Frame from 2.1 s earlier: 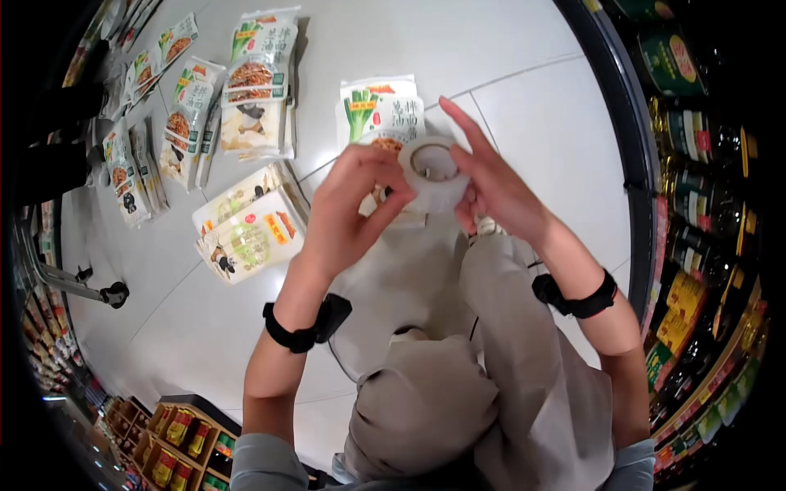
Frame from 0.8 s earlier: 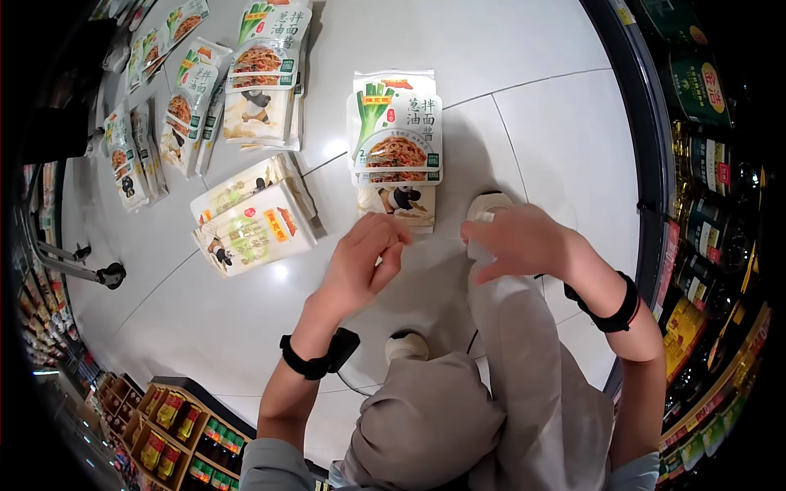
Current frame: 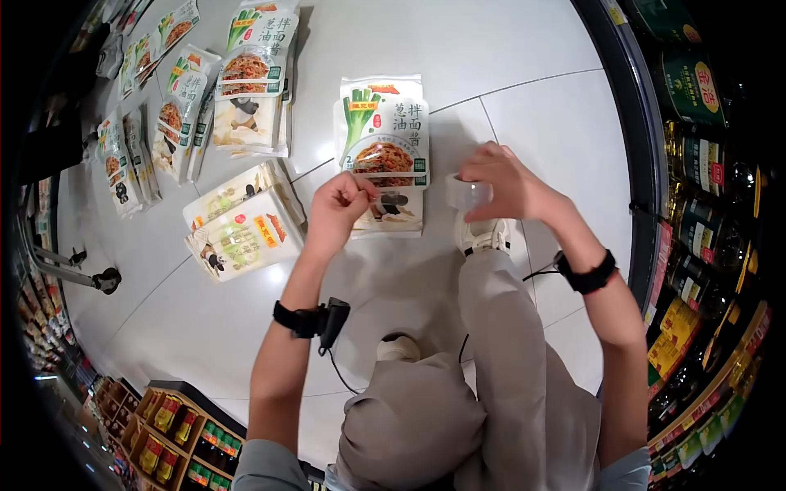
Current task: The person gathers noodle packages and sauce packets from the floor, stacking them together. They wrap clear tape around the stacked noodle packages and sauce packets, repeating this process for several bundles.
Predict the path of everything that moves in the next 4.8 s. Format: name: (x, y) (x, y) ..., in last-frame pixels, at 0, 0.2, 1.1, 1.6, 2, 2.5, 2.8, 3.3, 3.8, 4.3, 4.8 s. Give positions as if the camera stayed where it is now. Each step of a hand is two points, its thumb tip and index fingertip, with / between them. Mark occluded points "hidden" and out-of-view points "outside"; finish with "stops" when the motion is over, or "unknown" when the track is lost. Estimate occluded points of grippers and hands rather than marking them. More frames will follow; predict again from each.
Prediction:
roll of clear tape: (468, 193) (474, 218) hidden hidden hidden hidden hidden (470, 153) (486, 176) (478, 167) (474, 168)
noodle package and sauce packet bundle: (383, 152) (383, 152) (383, 152) (383, 152) (378, 144) (388, 144) (391, 143) (403, 146) (414, 146) stops
left hand: (367, 191)/(356, 200) (337, 192)/(326, 194) (270, 161)/(303, 142) (318, 149)/(327, 139) (333, 155)/(339, 148) (353, 122)/(366, 137) (383, 138)/(385, 135) (402, 144)/(392, 129) (409, 153)/(387, 134) (405, 152)/(383, 136) (400, 161)/(387, 130)
right hand: (474, 204)/(464, 177) (476, 230)/(472, 197) (452, 129)/(444, 122) (439, 127)/(432, 126) (436, 131)/(437, 130) (435, 138)/(437, 131) (433, 135)/(436, 128) (451, 130)/(446, 134) (474, 151)/(467, 155) (464, 142)/(455, 147) (458, 139)/(455, 148)

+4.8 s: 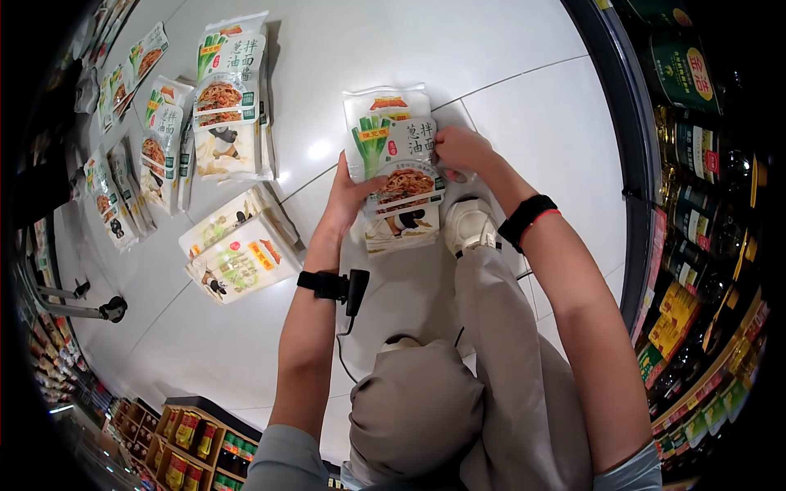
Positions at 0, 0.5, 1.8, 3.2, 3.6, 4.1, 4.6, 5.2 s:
roll of clear tape: (461, 173) (483, 178) hidden (424, 137) (447, 146) hidden hidden (474, 178)
noodle package and sauce packet bundle: (394, 168) (375, 185) (432, 207) (607, 242) (576, 238) (414, 189) (410, 197) (409, 189)
left hand: (384, 176)/(369, 145) (348, 193)/(343, 162) (386, 219)/(403, 175) (552, 248)/(549, 124) (490, 214)/(522, 184) (374, 202)/(355, 176) (418, 204)/(406, 193) (408, 189)/(405, 186)
right hand: (442, 145)/(440, 154) (469, 158)/(457, 161) (466, 190)/(452, 171) (592, 298)/(575, 276) (591, 291)/(573, 270) (433, 173)/(431, 170) (422, 176)/(427, 180) (463, 186)/(456, 167)

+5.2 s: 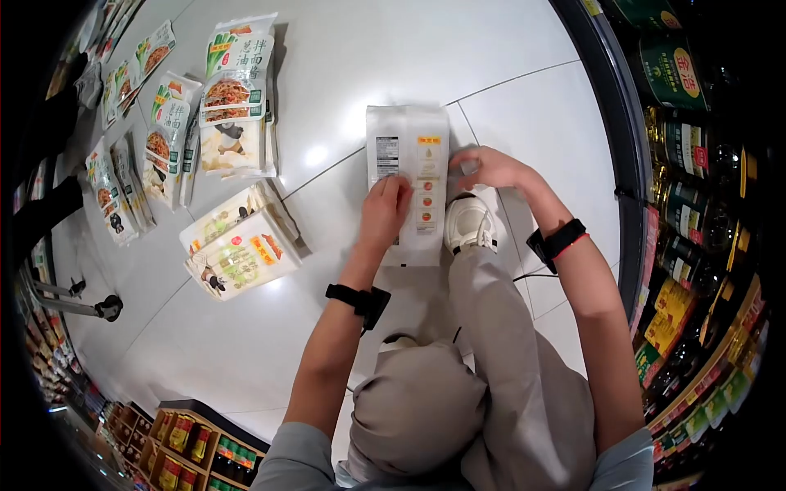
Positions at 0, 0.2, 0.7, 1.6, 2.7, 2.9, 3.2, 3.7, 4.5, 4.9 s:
roll of clear tape: (470, 176) (478, 183) hidden hidden (462, 234) (464, 228) (483, 240) (470, 218) (533, 215) (530, 220)
noodle package and sauce packet bundle: (408, 185) (409, 185) (411, 186) (381, 202) (408, 215) (408, 210) (402, 214) (401, 219) (391, 216) (379, 214)
left hand: (407, 186)/(404, 183) (407, 182)/(404, 179) (404, 175)/(375, 164) (345, 192)/(372, 163) (372, 216)/(382, 204) (404, 237)/(393, 201) (379, 224)/(382, 205) (376, 226)/(381, 207) (371, 227)/(374, 206) (348, 233)/(355, 210)
right hand: (460, 183)/(453, 165) (463, 187)/(460, 173) (460, 192)/(458, 173) (430, 190)/(412, 163) (437, 218)/(440, 206) (434, 205)/(444, 194) (463, 223)/(465, 225) (462, 224)/(469, 213) (517, 203)/(512, 206) (515, 214)/(512, 220)

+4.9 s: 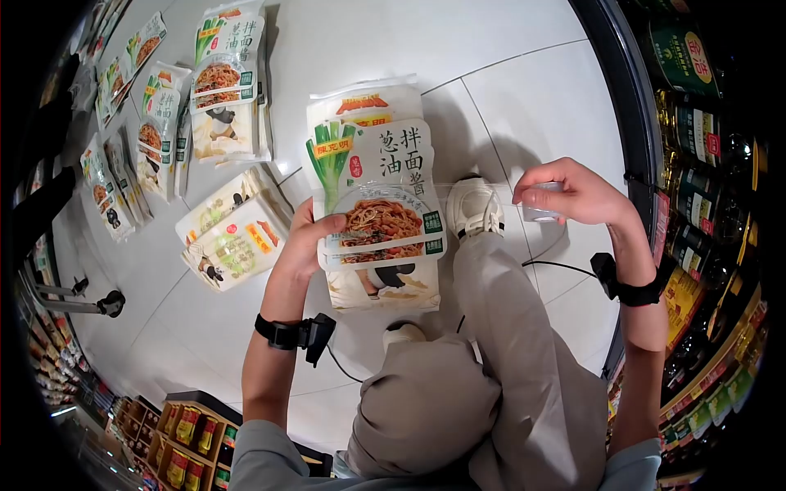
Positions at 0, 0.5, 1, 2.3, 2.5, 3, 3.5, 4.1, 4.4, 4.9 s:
roll of clear tape: (542, 203) hidden hidden (533, 203) (553, 201) (519, 208) (485, 215) (533, 190) (520, 219) hidden
noodle package and sauce packet bundle: (377, 196) (406, 214) (479, 215) (421, 192) (408, 187) (443, 204) (416, 196) (383, 199) (377, 194) (362, 207)
left hand: (344, 218)/(351, 192) (358, 235)/(374, 199) (413, 231)/(448, 193) (403, 201)/(402, 182) (388, 198)/(386, 179) (401, 223)/(436, 200) (407, 233)/(389, 189) (367, 226)/(362, 199) (334, 239)/(359, 196) (364, 220)/(408, 234)
right hand: (526, 196)/(522, 202) (467, 201)/(456, 189) (480, 188)/(460, 189) (509, 192)/(507, 194) (530, 176)/(527, 179) (445, 181)/(412, 151) (428, 182)/(431, 170) (508, 182)/(502, 177) (512, 195)/(502, 194) (406, 177)/(393, 165)

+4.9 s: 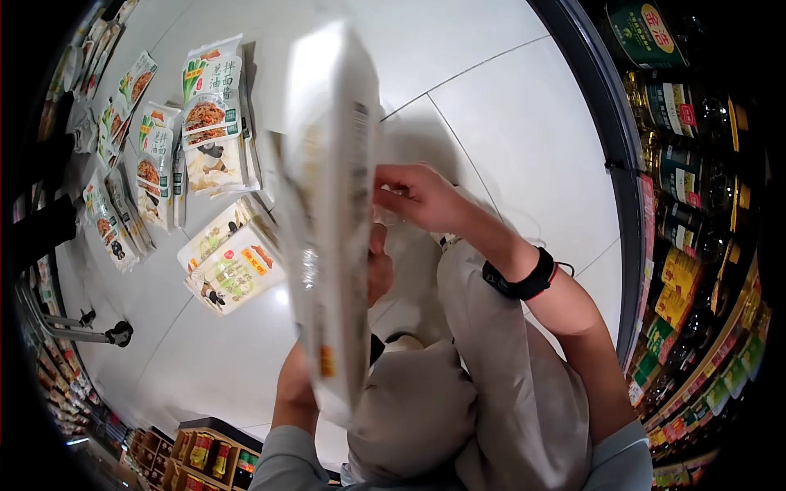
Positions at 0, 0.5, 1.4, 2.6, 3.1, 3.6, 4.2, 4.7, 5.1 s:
roll of clear tape: hidden hidden (461, 250) (404, 229) (408, 232) (406, 220) (424, 221) (416, 199) (428, 215)
noodle package and sauce packet bundle: (329, 221) (403, 220) (386, 161) (363, 190) (361, 192) (347, 173) (354, 180) (358, 162) (356, 160)
left hand: (331, 232)/(372, 241) (359, 277)/(393, 221) (367, 214)/(364, 158) (374, 196)/(373, 197) (383, 212)/(382, 203) (356, 213)/(333, 176) (330, 212)/(315, 178) (342, 171)/(326, 158) (349, 205)/(333, 171)
right hand: (371, 192)/(360, 183) (356, 209)/(342, 201) (453, 204)/(425, 163) (394, 173)/(384, 186) (393, 176)/(384, 190) (379, 169)/(367, 179) (381, 173)/(373, 168) (389, 163)/(397, 159) (417, 207)/(410, 167)

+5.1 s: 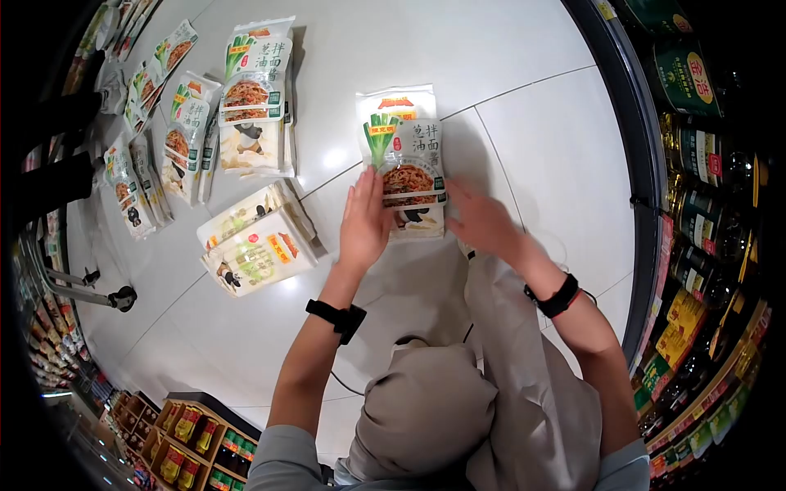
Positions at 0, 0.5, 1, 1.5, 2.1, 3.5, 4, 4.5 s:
roll of clear tape: (463, 227) (476, 251) (475, 273) (477, 263) (470, 252) (473, 183) (356, 168) (307, 114)
noodle package and sauce packet bundle: (402, 163) (407, 171) (408, 161) (416, 155) (410, 166) (416, 94) stops
cream noodle package with panda print: (258, 253) (258, 253) (258, 253) (258, 253) (258, 253) (255, 262) (257, 262) (280, 278)
left hand: (387, 207)/(377, 171) (399, 224)/(386, 198) (399, 243)/(377, 206) (380, 189)/(388, 183) (404, 208)/(408, 192) (268, 275)/(245, 233) (258, 258)/(243, 225) (280, 278)/(260, 264)
right hand: (453, 218)/(452, 178) (452, 228)/(444, 193) (460, 243)/(461, 191) (462, 235)/(463, 188) (452, 223)/(457, 186) (442, 154)/(432, 144) (319, 141)/(327, 122) (289, 89)/(297, 76)

